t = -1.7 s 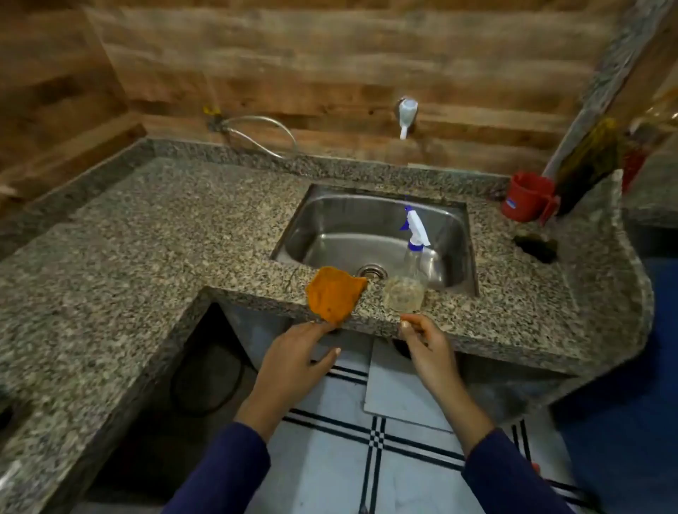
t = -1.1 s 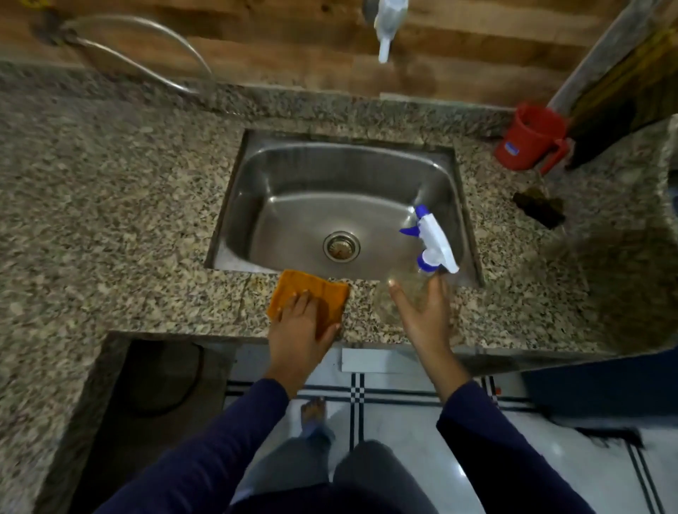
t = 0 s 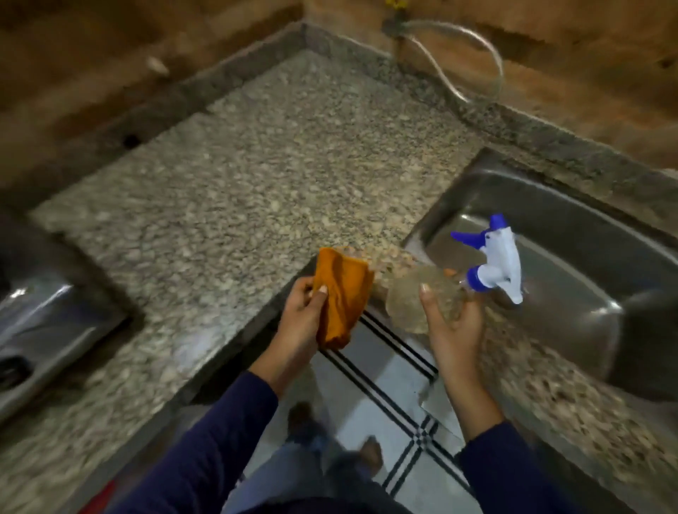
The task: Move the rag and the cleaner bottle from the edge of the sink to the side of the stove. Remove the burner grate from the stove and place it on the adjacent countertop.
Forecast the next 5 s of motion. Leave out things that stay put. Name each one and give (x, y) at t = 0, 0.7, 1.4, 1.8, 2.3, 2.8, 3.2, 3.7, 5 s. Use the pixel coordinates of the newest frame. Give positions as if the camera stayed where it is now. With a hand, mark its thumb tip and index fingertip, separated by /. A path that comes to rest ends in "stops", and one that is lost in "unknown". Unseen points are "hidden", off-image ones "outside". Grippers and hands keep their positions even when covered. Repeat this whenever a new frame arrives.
orange cloth rag: (341, 295) (138, 259) (156, 264) (160, 272) stops
clear spray bottle with white and blue trigger: (447, 290) (203, 227) (210, 226) (219, 227) stops
left hand: (323, 281)/(327, 282) (126, 264)/(126, 257) (187, 284)/(160, 260) (34, 337)/(16, 313) outside outside outside outside outside
right hand: (422, 286)/(444, 269) (168, 230)/(187, 212) (180, 240)/(198, 205) (49, 300)/(46, 295) outside outside outside outside outside

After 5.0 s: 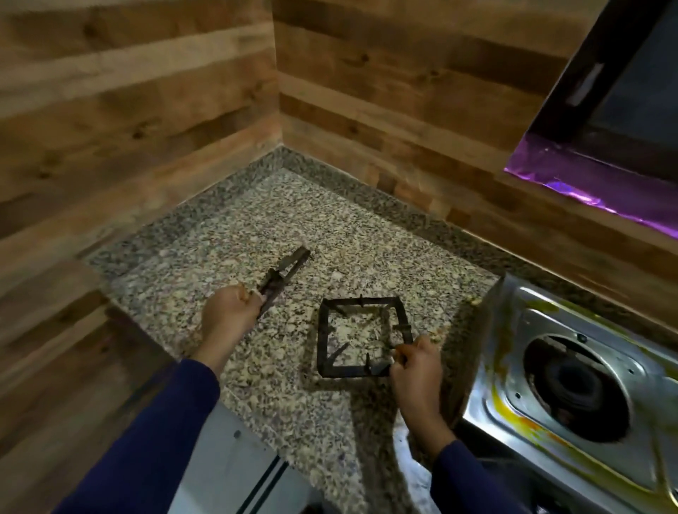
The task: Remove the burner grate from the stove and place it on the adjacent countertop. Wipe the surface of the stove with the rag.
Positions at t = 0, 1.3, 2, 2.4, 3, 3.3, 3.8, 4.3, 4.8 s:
black square burner grate: (363, 337) (345, 323) stops
black square burner grate: (278, 281) (273, 302) stops
left hand: (257, 294)/(251, 314) (614, 469)/(601, 451) outside outside outside outside outside outside outside
right hand: (403, 370)/(395, 368) (656, 476)/(653, 454) outside outside outside outside outside outside outside

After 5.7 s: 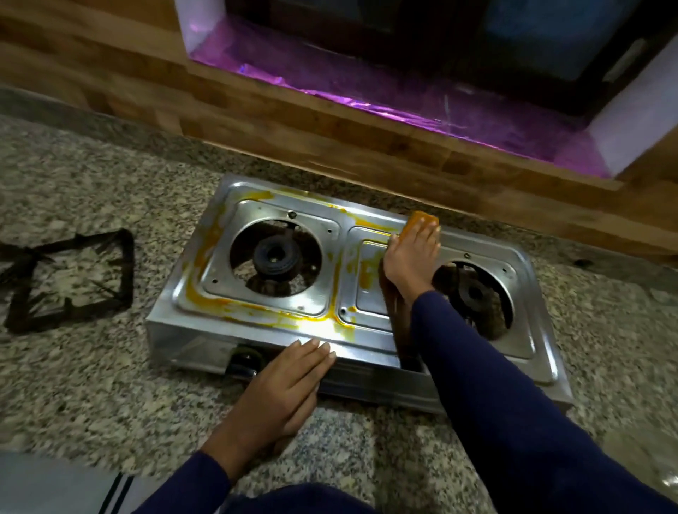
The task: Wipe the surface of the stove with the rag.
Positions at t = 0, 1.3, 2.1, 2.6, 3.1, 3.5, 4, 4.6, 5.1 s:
orange cloth rag: (420, 227) (304, 290) (208, 293) (134, 268) (212, 173) (139, 233) (288, 253) (336, 187) (204, 170)
left hand: (313, 383)/(330, 353) (224, 356)/(233, 336) (169, 342)/(181, 323) (147, 346)/(164, 330) (147, 344)/(160, 329) (110, 307)/(131, 303) (197, 252)/(203, 229) (203, 253)/(208, 228) (190, 242)/(194, 217)
right hand: (397, 238)/(423, 224) (302, 315)/(315, 278) (219, 324)/(237, 284) (170, 298)/(175, 261) (220, 193)/(245, 167) (194, 266)/(186, 234) (332, 255)/(336, 238) (336, 203)/(358, 191) (203, 199)/(219, 172)

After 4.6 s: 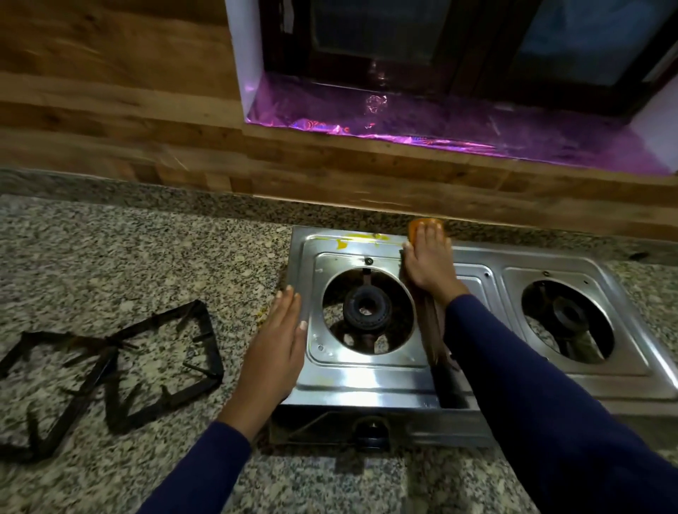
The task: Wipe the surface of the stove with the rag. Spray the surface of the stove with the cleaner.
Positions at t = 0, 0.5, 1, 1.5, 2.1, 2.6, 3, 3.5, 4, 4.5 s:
orange cloth rag: (425, 232) (298, 240) (357, 347) (447, 258) (291, 316) (600, 384) outside outside stops
clear spray bottle with white and blue trigger: outside outside outside outside outside outside outside outside outside (649, 498)
left hand: (304, 321)/(298, 292) (297, 314)/(287, 285) (292, 344)/(286, 307) (306, 366)/(287, 316) (267, 379)/(251, 323) (557, 430)/(531, 375) outside/(662, 410) outside/(673, 415) outside/(673, 417) (633, 464)/(612, 413)
right hand: (408, 242)/(425, 225) (285, 262)/(293, 231) (366, 390)/(353, 347) (432, 271)/(448, 248) (298, 352)/(292, 311) (620, 431)/(595, 387) outside outside outside outside

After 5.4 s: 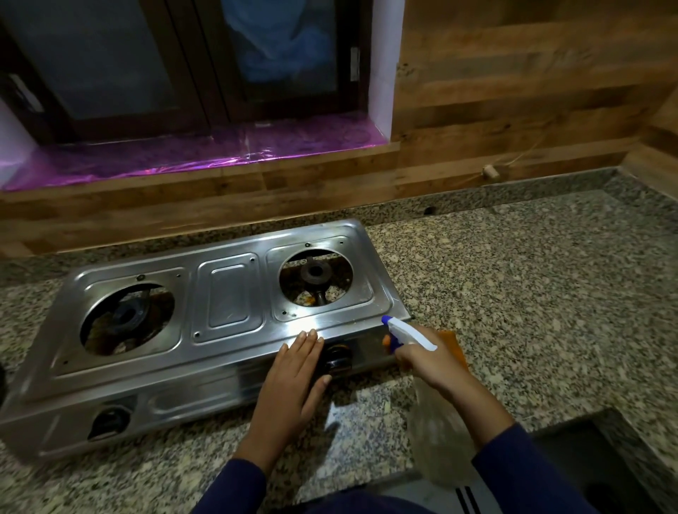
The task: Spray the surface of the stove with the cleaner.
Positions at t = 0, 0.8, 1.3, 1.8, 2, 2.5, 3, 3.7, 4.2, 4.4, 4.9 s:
clear spray bottle with white and blue trigger: (434, 416) (397, 432) (310, 440) (239, 446) (208, 439) (161, 444) (149, 439) (137, 440) (139, 425) (137, 417) (206, 394)
left hand: (328, 373)/(320, 337) (313, 385)/(305, 343) (221, 404)/(205, 363) (170, 419)/(148, 381) (150, 423)/(127, 387) (120, 427)/(90, 395) (120, 426)/(91, 395) (125, 427)/(91, 395) (122, 426)/(90, 395) (128, 421)/(99, 390) (200, 392)/(187, 355)
right hand: (399, 357)/(392, 353) (357, 371)/(355, 366) (265, 382)/(257, 389) (200, 397)/(199, 396) (177, 401)/(171, 399) (127, 407)/(122, 407) (119, 403)/(112, 402) (118, 391)/(117, 388) (144, 361)/(139, 361) (154, 352)/(151, 350) (236, 328)/(227, 320)

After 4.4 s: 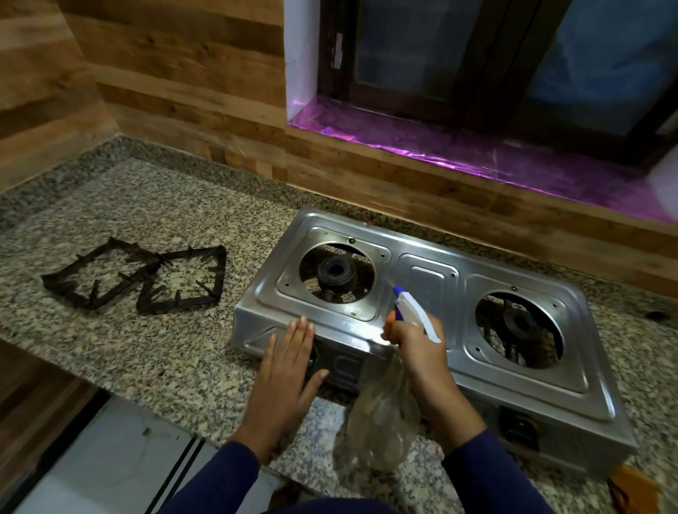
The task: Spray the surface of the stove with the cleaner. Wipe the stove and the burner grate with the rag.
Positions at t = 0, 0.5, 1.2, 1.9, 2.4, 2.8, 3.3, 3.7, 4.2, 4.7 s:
orange cloth rag: (635, 493) (635, 493) (635, 493) (635, 493) (635, 493) (649, 509) outside outside (612, 382) (598, 386)
clear spray bottle with white and blue trigger: (389, 396) (447, 414) outside outside outside outside stops
left hand: (323, 366)/(308, 325) (385, 380)/(382, 337) (467, 422)/(468, 375) (585, 478)/(576, 424) (573, 473)/(581, 423) (577, 474)/(584, 423) (535, 453)/(533, 402) (523, 448)/(518, 398) (524, 444)/(519, 398) (581, 417)/(568, 364)
right hand: (390, 332)/(389, 330) (460, 351)/(459, 340) (544, 435)/(544, 432) outside outside (624, 485)/(670, 483) outside outside (617, 351)/(611, 344) (611, 412)/(604, 398)

